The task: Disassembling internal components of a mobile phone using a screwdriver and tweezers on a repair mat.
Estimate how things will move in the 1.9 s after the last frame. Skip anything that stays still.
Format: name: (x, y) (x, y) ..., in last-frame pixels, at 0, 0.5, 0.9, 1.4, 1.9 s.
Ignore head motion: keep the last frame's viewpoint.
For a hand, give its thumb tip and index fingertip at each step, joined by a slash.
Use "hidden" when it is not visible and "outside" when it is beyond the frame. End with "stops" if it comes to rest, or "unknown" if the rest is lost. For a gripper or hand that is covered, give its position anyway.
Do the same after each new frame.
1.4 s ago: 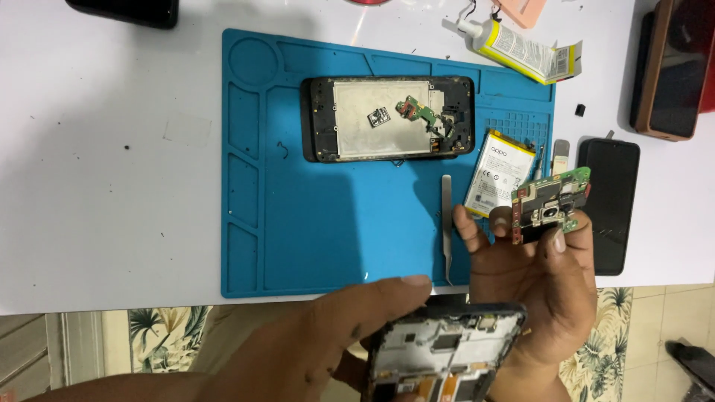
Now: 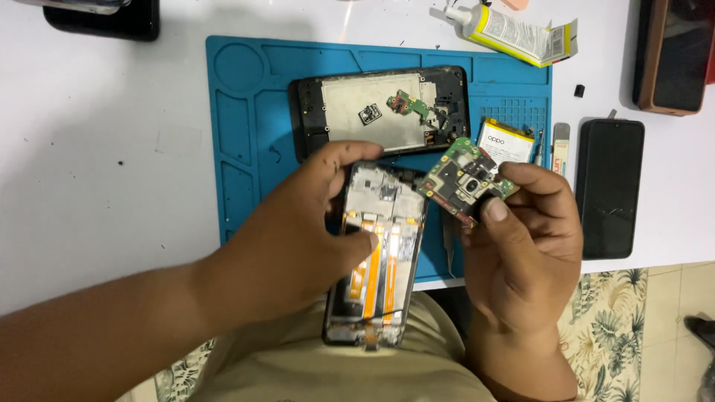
green and black phone motherboard: (467, 182) (403, 179) (389, 194) (387, 196) (384, 198)
left hand: (372, 239)/(383, 152) (365, 233)/(377, 155) (371, 234)/(378, 163) stops
right hand: (496, 206)/(510, 173) (448, 186)/(452, 170) (431, 197)/(432, 183) (427, 197)/(431, 180) (424, 200)/(427, 185)

